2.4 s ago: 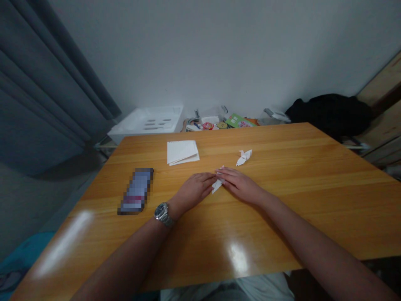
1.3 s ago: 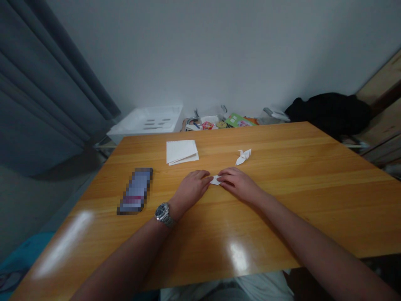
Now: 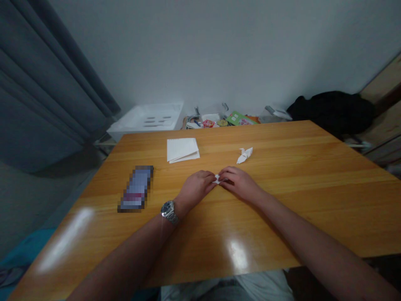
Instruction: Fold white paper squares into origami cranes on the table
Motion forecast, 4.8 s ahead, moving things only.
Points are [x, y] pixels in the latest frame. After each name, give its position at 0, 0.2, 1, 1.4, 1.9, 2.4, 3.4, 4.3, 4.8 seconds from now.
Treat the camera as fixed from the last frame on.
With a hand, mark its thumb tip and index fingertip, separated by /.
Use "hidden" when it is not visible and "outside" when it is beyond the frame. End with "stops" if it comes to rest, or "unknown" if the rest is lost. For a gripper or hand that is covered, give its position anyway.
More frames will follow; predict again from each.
left hand: [218, 184]/[217, 182] [217, 183]/[217, 183] [216, 181]/[217, 181] [216, 186]/[218, 181] [212, 191]/[216, 180] [211, 197]/[213, 181] [216, 184]/[216, 181] stops
right hand: [220, 182]/[219, 183] [220, 181]/[219, 182] [221, 178]/[220, 179] [220, 180]/[218, 181] [226, 189]/[218, 180] [228, 188]/[220, 181] [224, 185]/[219, 181] stops

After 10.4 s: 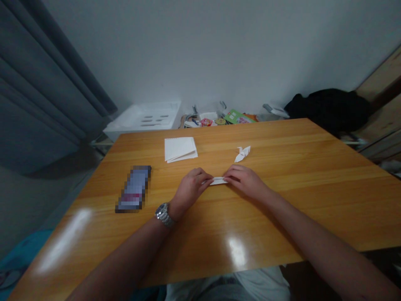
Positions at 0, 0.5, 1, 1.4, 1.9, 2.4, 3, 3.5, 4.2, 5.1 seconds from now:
left hand: [213, 181]/[213, 181] [215, 183]/[214, 184] [213, 181]/[212, 182] [211, 181]/[212, 182] [218, 188]/[219, 184] [214, 182]/[215, 183] [215, 184]/[215, 183] [216, 185]/[214, 185] [217, 192]/[219, 181] [219, 193]/[221, 181]
right hand: [224, 179]/[224, 181] [220, 181]/[220, 182] [222, 178]/[222, 180] [224, 177]/[223, 179] [224, 179]/[222, 181] [220, 182]/[219, 179] [220, 181]/[220, 182] [219, 184]/[219, 186] [224, 182]/[219, 178] [229, 183]/[223, 170]

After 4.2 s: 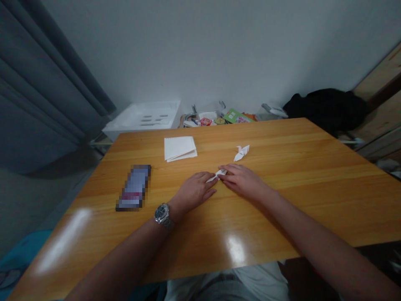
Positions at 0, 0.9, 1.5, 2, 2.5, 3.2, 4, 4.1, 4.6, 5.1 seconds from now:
left hand: [216, 191]/[219, 180] [218, 192]/[220, 180] [220, 194]/[220, 180] [223, 194]/[222, 180] [218, 198]/[220, 184] [219, 198]/[221, 184] [215, 193]/[220, 185] [214, 193]/[220, 185] [213, 188]/[216, 177] [213, 186]/[217, 179]
right hand: [224, 180]/[218, 177] [228, 181]/[222, 169] [228, 175]/[225, 164] [225, 182]/[216, 172] [224, 182]/[216, 171] [220, 181]/[214, 171] [223, 180]/[216, 178] [223, 180]/[216, 179] stops

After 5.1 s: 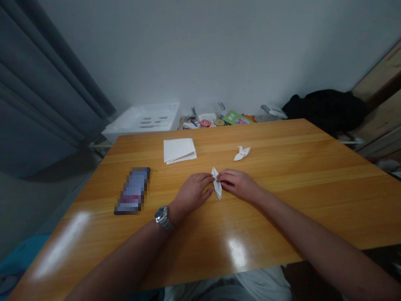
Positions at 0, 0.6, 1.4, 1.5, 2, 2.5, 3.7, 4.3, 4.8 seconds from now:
partly folded white origami paper: [217, 183] [217, 184] [216, 185] [216, 185] [216, 185] [216, 184] [211, 177] [211, 176] [212, 174]
right hand: [221, 184]/[217, 184] [220, 185]/[216, 184] [218, 182]/[218, 184] [218, 182]/[218, 184] [218, 182]/[219, 183] [219, 181]/[219, 180] [220, 185]/[212, 175] stops

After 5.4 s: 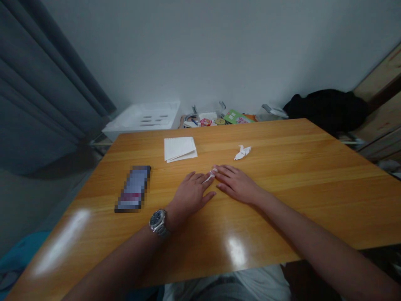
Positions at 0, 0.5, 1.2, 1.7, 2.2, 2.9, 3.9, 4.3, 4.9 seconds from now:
left hand: [215, 193]/[216, 179] [218, 194]/[216, 179] [219, 196]/[216, 180] [219, 196]/[214, 181] [217, 192]/[214, 181] [212, 185]/[213, 180] [211, 182]/[209, 181] stops
right hand: [219, 186]/[211, 173] [217, 188]/[210, 173] [216, 187]/[210, 173] [217, 181]/[215, 167] [218, 179]/[216, 166] [219, 181]/[215, 169] [220, 183]/[213, 181] [220, 180]/[217, 180] [221, 179]/[219, 180]

